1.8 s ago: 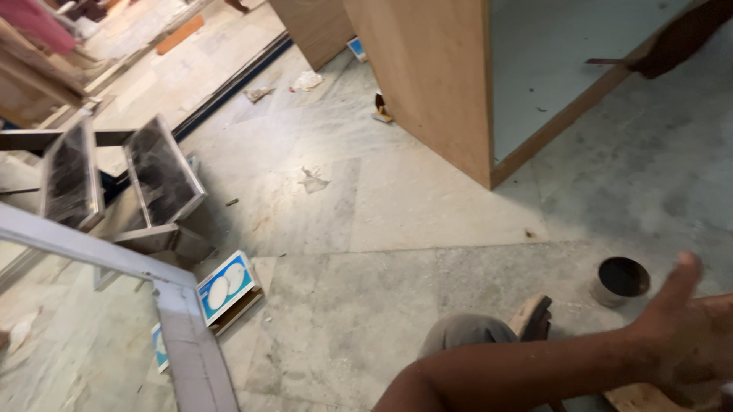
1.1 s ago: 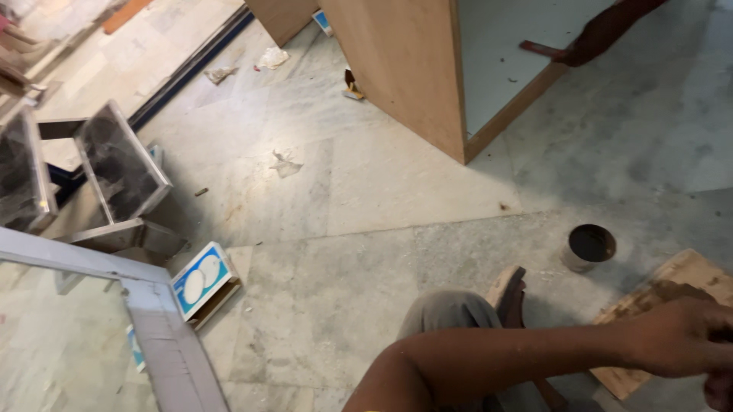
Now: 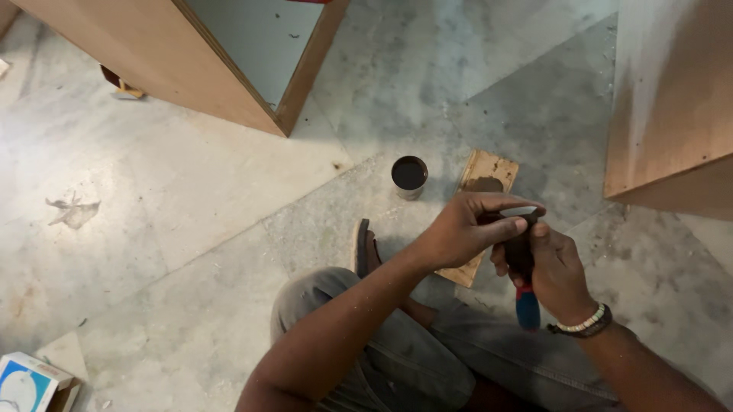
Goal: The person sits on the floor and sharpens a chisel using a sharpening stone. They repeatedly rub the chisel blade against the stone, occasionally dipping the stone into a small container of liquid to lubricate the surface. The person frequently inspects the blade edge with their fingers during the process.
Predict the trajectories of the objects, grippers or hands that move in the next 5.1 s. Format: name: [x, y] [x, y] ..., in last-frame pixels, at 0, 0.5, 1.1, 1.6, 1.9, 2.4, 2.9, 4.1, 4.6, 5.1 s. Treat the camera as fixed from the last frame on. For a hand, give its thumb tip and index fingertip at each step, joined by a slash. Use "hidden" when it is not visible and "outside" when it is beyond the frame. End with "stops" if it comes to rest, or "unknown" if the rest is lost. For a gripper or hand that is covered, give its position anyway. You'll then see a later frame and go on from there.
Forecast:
chisel with blue and red handle: [523, 272] [525, 275] [529, 274] [528, 276] [539, 277] [526, 280] [528, 284] [526, 278] [522, 274] [521, 250]
left hand: [522, 221]/[539, 210] [515, 215]/[524, 218] [515, 217]/[516, 219] [511, 213]/[511, 217] [489, 199]/[490, 204] [517, 230]/[533, 218] [519, 230]/[534, 213] [515, 217]/[520, 213] [506, 207]/[510, 209] [469, 177]/[475, 187]
right hand: [544, 223]/[503, 245] [533, 225]/[501, 250] [533, 221]/[503, 244] [534, 224]/[501, 242] [557, 220]/[513, 233] [541, 223]/[499, 255] [539, 224]/[501, 260] [535, 219]/[499, 249] [533, 219]/[489, 243] [528, 218]/[499, 240]

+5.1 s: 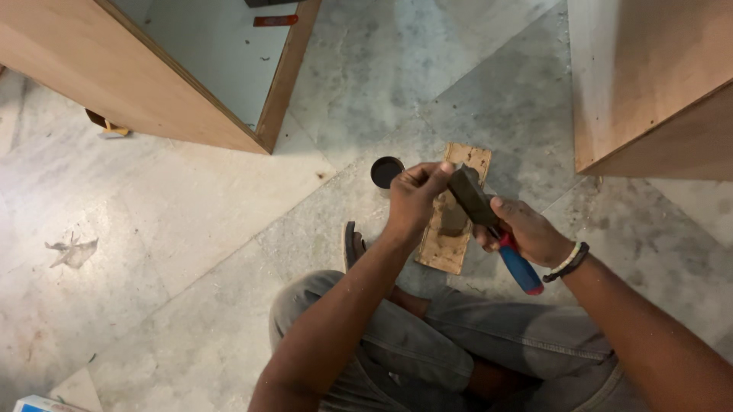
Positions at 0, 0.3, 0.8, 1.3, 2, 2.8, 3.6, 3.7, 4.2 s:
chisel with blue and red handle: [496, 230] [514, 230] [534, 229] [545, 229] [552, 199] [536, 233] [534, 235] [542, 215] [525, 182]
left hand: [441, 164]/[448, 174] [435, 170]/[442, 172] [455, 279]/[466, 207] [461, 270]/[471, 201] [476, 239]/[482, 177] [458, 266]/[477, 207] [469, 267]/[484, 203] [473, 251]/[488, 187] [478, 226]/[477, 156]
right hand: [499, 199]/[476, 223] [498, 207]/[489, 200] [488, 227]/[480, 202] [497, 222]/[482, 207] [501, 198]/[495, 181] [505, 218]/[520, 235] [508, 216]/[514, 226] [514, 203]/[522, 219] [498, 176]/[500, 177]

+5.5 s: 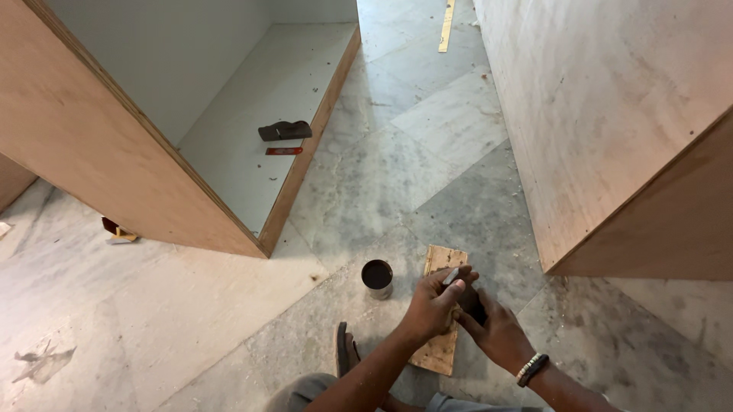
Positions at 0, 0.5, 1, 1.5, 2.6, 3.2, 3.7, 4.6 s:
chisel with blue and red handle: [486, 320] [488, 311] [491, 301] [505, 311] [526, 293] [512, 305] [512, 290] [518, 299]
left hand: [460, 282]/[467, 269] [470, 275]/[470, 268] [456, 272]/[464, 265] [462, 320]/[446, 271] [493, 290]/[484, 229] [455, 350]/[462, 287] [459, 329]/[463, 268] [427, 209]/[435, 207]

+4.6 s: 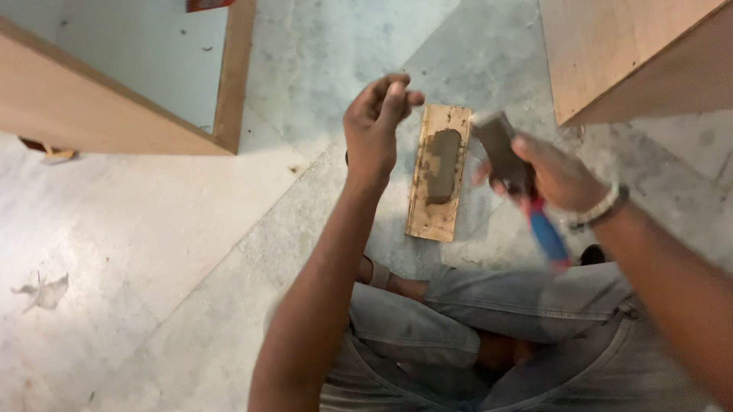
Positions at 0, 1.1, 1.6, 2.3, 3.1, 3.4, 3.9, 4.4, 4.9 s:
chisel with blue and red handle: [523, 192] [483, 287] [502, 267] [517, 265] [522, 261] [520, 260] [520, 263] [513, 263] [522, 260]
left hand: [399, 84]/[410, 76] [338, 144]/[453, 88] [450, 177]/[492, 154] [516, 219]/[532, 191] [491, 227]/[481, 206] [490, 230]/[479, 210] [500, 229]/[496, 214] [504, 224]/[496, 217] [484, 203]/[477, 193]
right hand: [511, 141]/[478, 133] [478, 233]/[450, 257] [507, 226]/[472, 239] [526, 227]/[489, 232] [506, 223]/[481, 211] [503, 223]/[481, 219] [501, 221]/[477, 222] [496, 223]/[475, 227] [512, 216]/[486, 212]

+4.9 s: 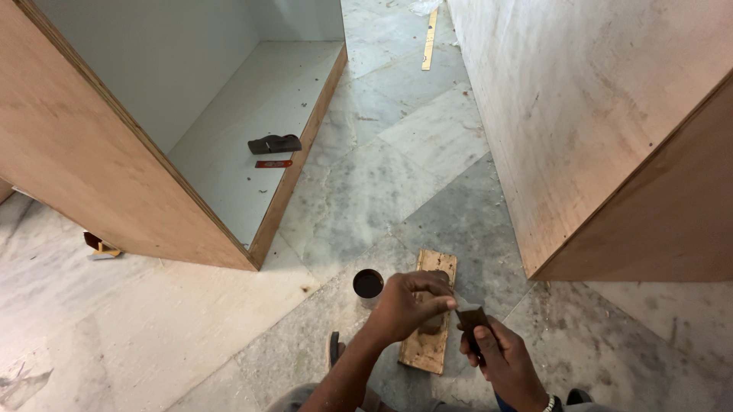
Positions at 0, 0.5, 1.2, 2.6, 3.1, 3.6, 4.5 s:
chisel with blue and red handle: [488, 362] [480, 364] [477, 338] [488, 351] [478, 348] [474, 347] [479, 352]
left hand: [454, 302]/[451, 298] [472, 313]/[482, 304] [476, 305]/[488, 296] [484, 321]/[491, 311] [475, 302]/[478, 303] [476, 301]/[480, 305] [473, 301]/[472, 302]
right hand: [479, 325]/[461, 324] [482, 320]/[459, 324] [485, 311]/[463, 310] [495, 307]/[464, 301] [490, 301]/[459, 327] [488, 304]/[459, 335] [493, 303]/[458, 322]

